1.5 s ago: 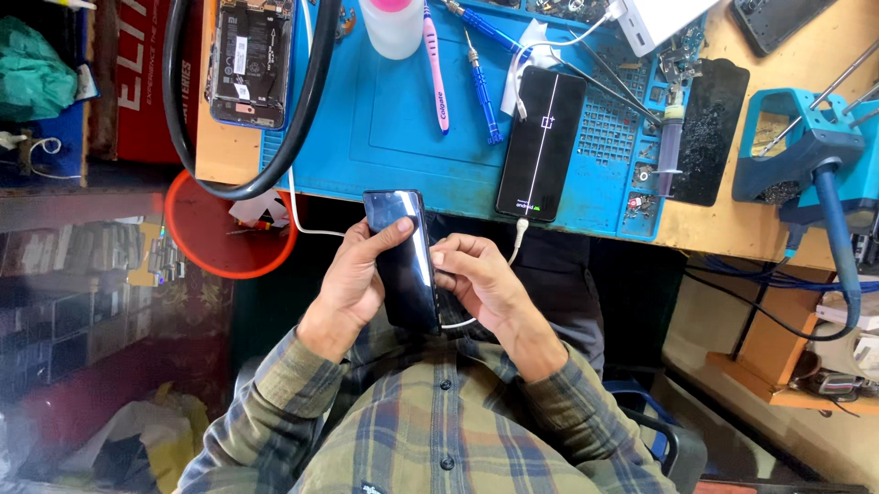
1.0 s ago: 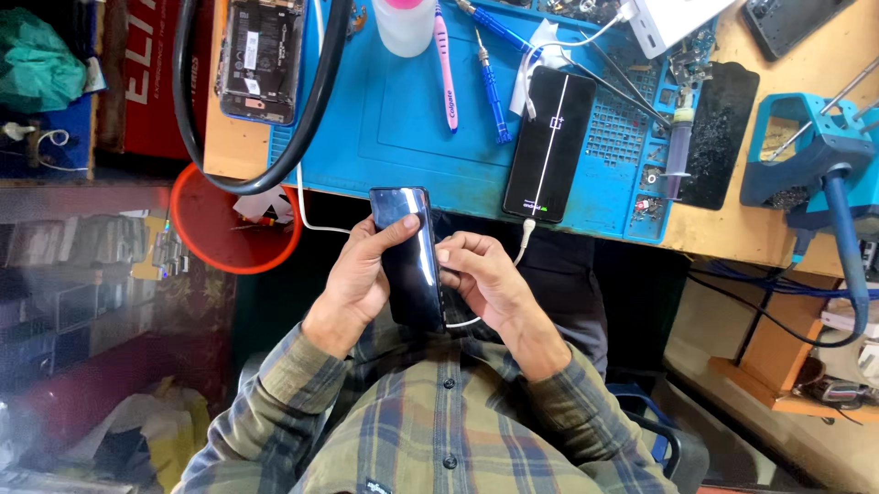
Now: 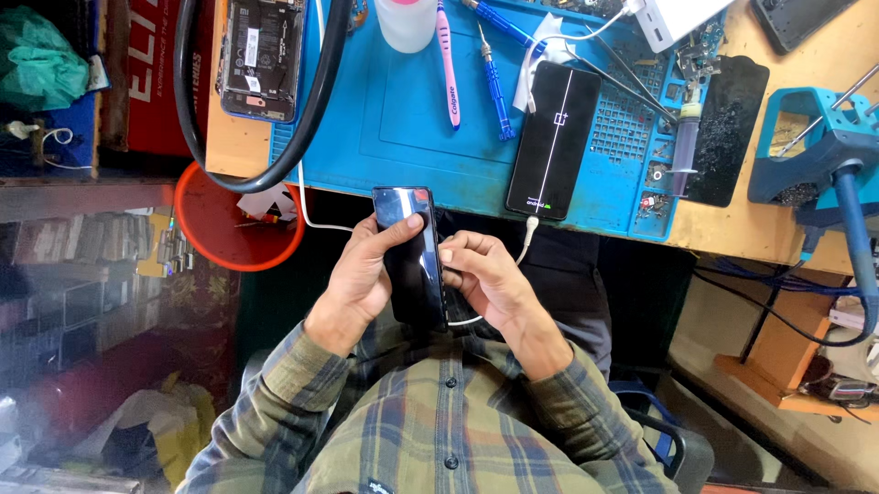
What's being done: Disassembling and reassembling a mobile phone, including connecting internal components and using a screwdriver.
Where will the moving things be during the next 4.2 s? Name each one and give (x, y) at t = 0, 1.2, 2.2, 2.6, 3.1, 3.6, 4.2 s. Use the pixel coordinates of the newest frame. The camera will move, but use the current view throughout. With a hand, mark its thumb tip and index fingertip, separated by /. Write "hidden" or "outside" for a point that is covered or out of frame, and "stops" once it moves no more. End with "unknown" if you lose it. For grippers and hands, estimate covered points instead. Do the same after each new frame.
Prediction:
black POCO smartphone: (412, 258) (411, 259) (413, 256) (424, 225) (425, 172) stops
left hand: (420, 218)/(413, 215) (424, 217)/(418, 210) (424, 215)/(418, 211) (400, 190)/(417, 180) (396, 193)/(398, 172) stops
right hand: (442, 256)/(447, 258) (441, 255)/(446, 257) (444, 250)/(446, 252) (458, 233)/(461, 208) (461, 196)/(454, 172) (451, 207)/(450, 182) (452, 209)/(450, 184)

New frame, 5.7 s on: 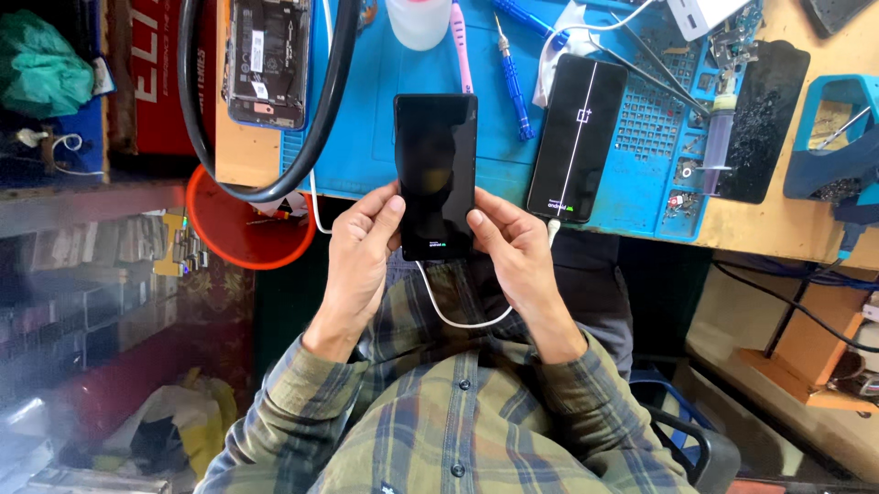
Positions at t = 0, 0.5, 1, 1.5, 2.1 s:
left hand: (402, 196)/(417, 178) (402, 199)/(413, 183) (401, 197)/(411, 180) (408, 199)/(401, 160) (406, 207)/(392, 160)

